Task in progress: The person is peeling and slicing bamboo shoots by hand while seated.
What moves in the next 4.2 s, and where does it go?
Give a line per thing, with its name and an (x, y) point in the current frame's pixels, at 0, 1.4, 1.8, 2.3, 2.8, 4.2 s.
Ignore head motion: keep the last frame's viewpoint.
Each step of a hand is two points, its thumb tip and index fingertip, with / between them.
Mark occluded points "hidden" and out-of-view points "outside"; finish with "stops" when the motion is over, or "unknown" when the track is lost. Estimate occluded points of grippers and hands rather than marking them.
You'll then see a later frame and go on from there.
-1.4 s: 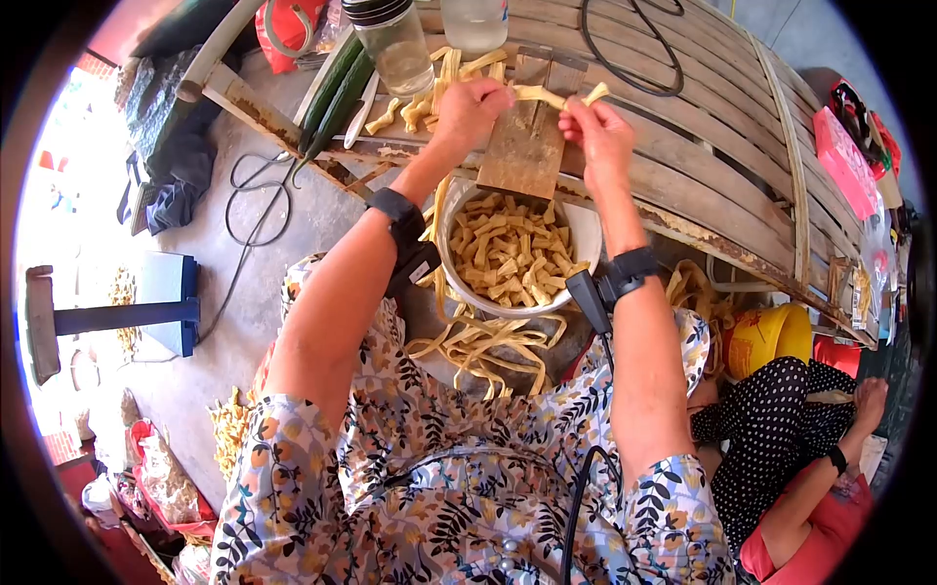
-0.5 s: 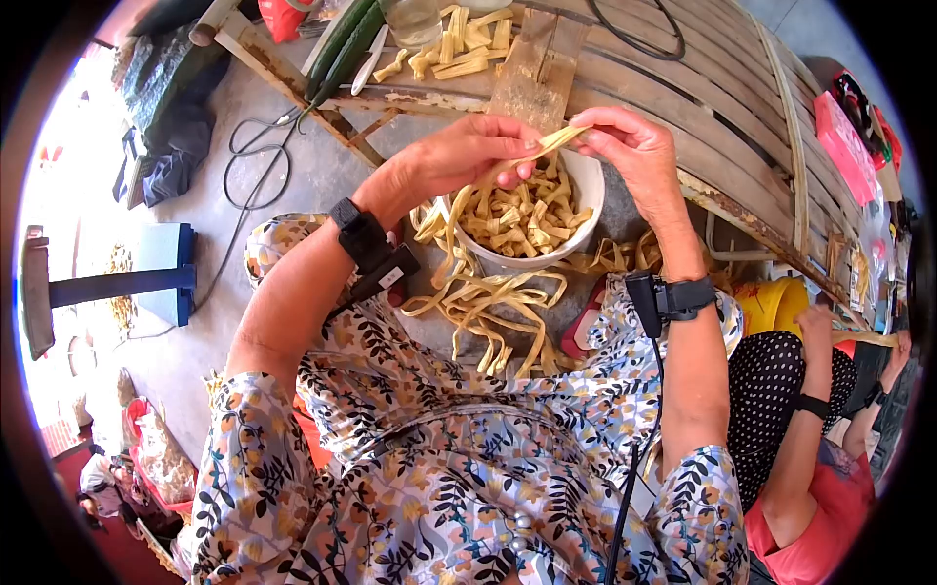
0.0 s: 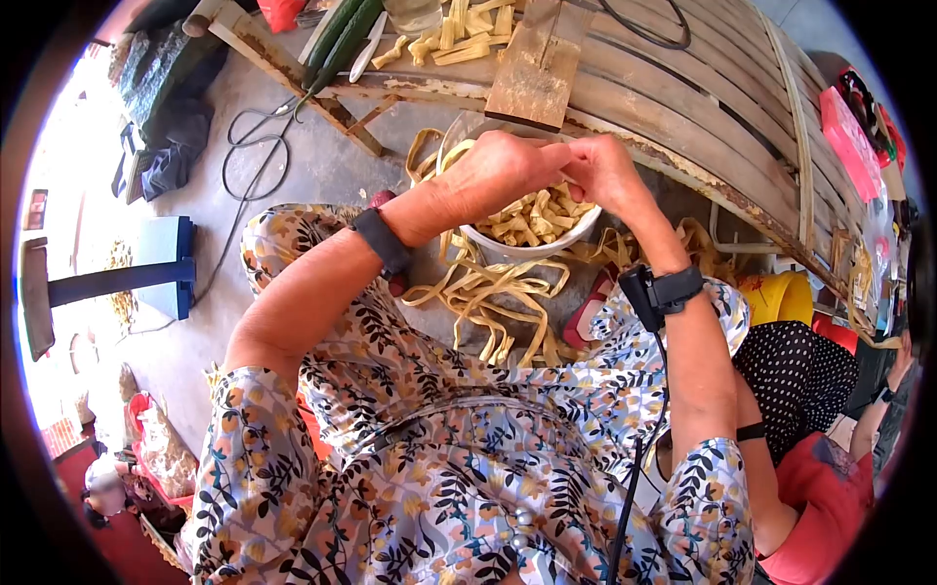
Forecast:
long pale yellow strip: (457, 152) (559, 113) (552, 112) (579, 108) (578, 120) (548, 29)
left hand: (550, 178)/(551, 166) (549, 108)/(557, 133) (560, 115)/(543, 106) (565, 100)/(574, 118) (552, 124)/(559, 149) (523, 29)/(520, 38)
right hand: (558, 160)/(561, 173) (551, 114)/(551, 93) (562, 123)/(556, 118) (626, 86)/(619, 75) (614, 96)/(608, 96) (594, 32)/(587, 37)

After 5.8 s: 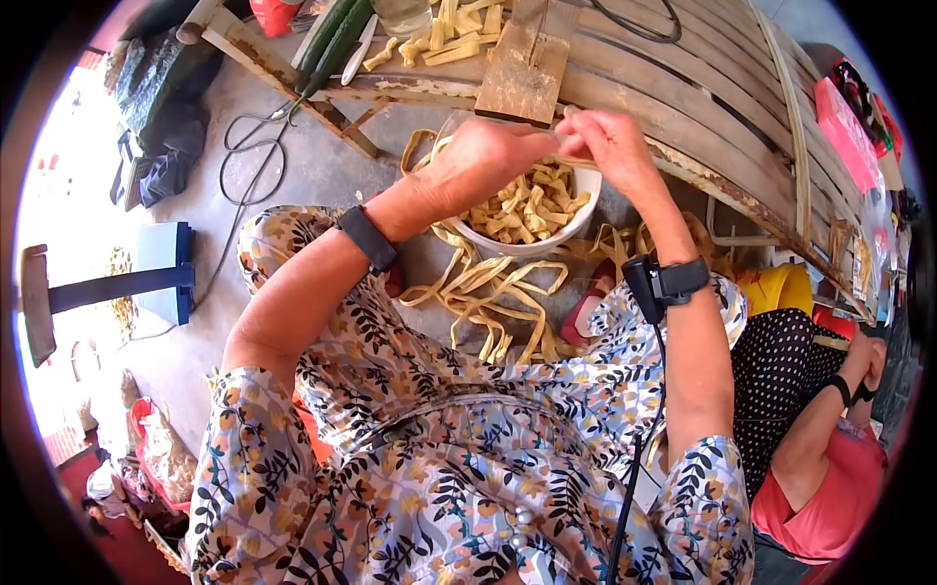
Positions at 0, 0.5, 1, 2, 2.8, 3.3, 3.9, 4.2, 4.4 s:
long pale yellow strip: (550, 135) (523, 133) (543, 117) (556, 117) (565, 117) (558, 135) (542, 101) (542, 79) (541, 74)
left hand: (523, 161)/(546, 143) (528, 118)/(534, 150) (545, 107)/(555, 134) (555, 120)/(540, 133) (542, 122)/(539, 149) (546, 139)/(543, 156) (520, 102)/(523, 125) (535, 82)/(543, 95) (539, 75)/(548, 84)
right hand: (568, 126)/(562, 133) (578, 120)/(527, 119) (594, 126)/(548, 104) (551, 127)/(551, 125) (565, 118)/(559, 115) (562, 120)/(563, 128) (565, 75)/(553, 86) (562, 55)/(552, 59) (551, 57)/(538, 65)

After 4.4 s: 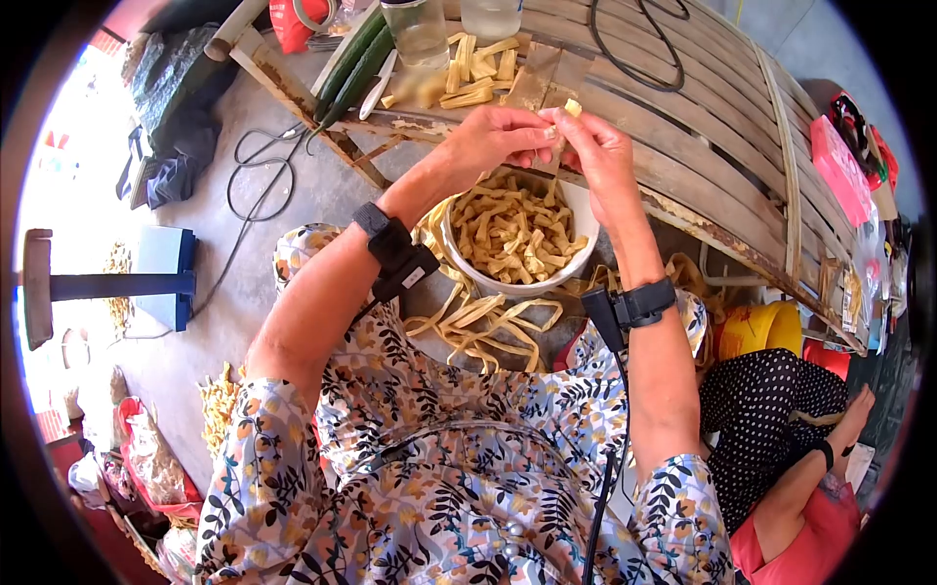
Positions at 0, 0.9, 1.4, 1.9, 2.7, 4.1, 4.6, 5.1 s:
long pale yellow strip: (550, 132) (540, 75) (541, 76) (519, 111) (553, 192) (569, 173) (568, 163) (568, 164)
left hand: (549, 134)/(556, 141) (508, 72)/(505, 84) (513, 75)/(505, 85) (509, 118)/(515, 114) (533, 189)/(547, 177) (551, 162)/(562, 170) (567, 167)/(554, 163) (554, 172)/(559, 188)
right hand: (561, 117)/(549, 122) (609, 81)/(595, 84) (603, 86)/(591, 93) (583, 148)/(590, 150) (570, 187)/(571, 199) (562, 175)/(566, 156) (559, 171)/(555, 166) (600, 150)/(598, 150)

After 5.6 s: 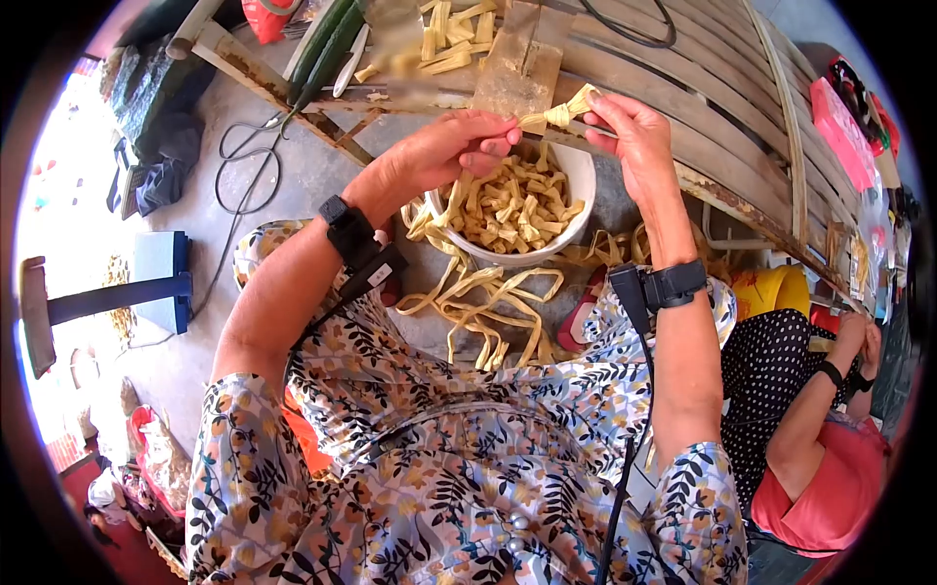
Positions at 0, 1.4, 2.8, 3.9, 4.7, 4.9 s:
long pale yellow strip: (539, 118) (530, 22) (519, 119) (532, 161) (533, 128) (565, 117)
left hand: (512, 120)/(514, 142) (518, 21)/(517, 35) (508, 118)/(510, 110) (535, 148)/(559, 186) (534, 114)/(528, 122) (542, 117)/(548, 133)
right hand: (595, 97)/(590, 100) (576, 25)/(575, 27) (567, 118)/(558, 111) (521, 166)/(514, 137) (547, 127)/(545, 121) (609, 98)/(605, 95)

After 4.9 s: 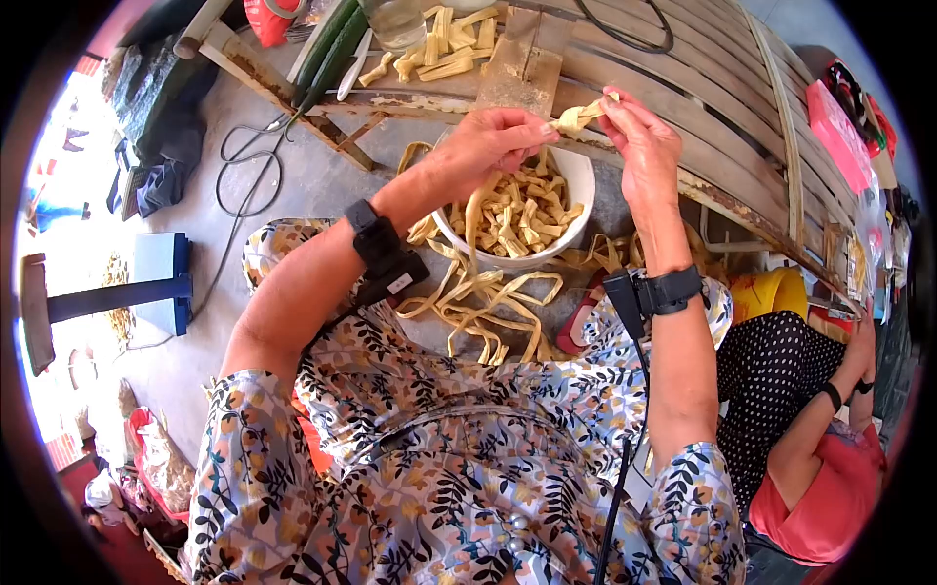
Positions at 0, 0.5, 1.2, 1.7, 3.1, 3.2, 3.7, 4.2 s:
long pale yellow strip: (565, 123) (535, 120) (523, 61) (522, 37) (539, 107) (549, 119) (544, 153) (520, 128)
left hand: (543, 123)/(548, 138) (515, 116)/(509, 138) (498, 66)/(500, 85) (497, 40)/(498, 55) (527, 113)/(541, 115) (533, 126)/(548, 130) (523, 151)/(532, 140) (520, 120)/(533, 149)
right hand: (608, 104)/(604, 101) (564, 114)/(554, 108) (577, 54)/(570, 62) (583, 38)/(568, 40) (570, 115)/(566, 104) (569, 117)/(562, 106) (567, 125)/(558, 129) (556, 133)/(523, 130)

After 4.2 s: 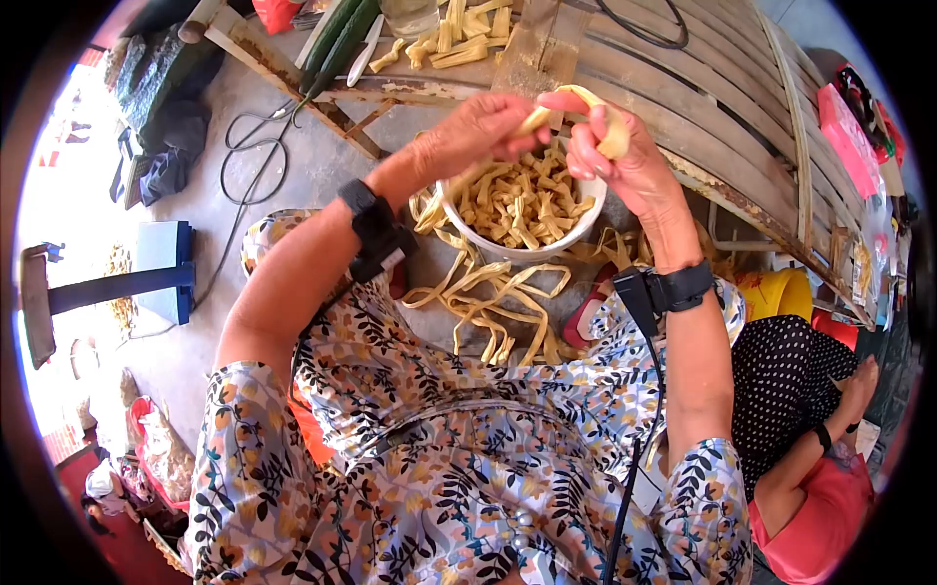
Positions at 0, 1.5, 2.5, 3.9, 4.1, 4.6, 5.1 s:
long pale yellow strip: (539, 117) (576, 108) (535, 138) (521, 154) (532, 160) (491, 105) (515, 108)
left hand: (537, 109)/(550, 139) (561, 105)/(570, 127) (538, 134)/(547, 162) (564, 97)/(579, 131) (574, 108)/(585, 136) (510, 49)/(533, 53) (495, 56)/(517, 58)
right hand: (577, 123)/(542, 119) (604, 97)/(604, 90) (584, 104)/(575, 103) (569, 81)/(559, 90) (578, 78)/(566, 86) (519, 129)/(499, 125) (518, 131)/(504, 138)

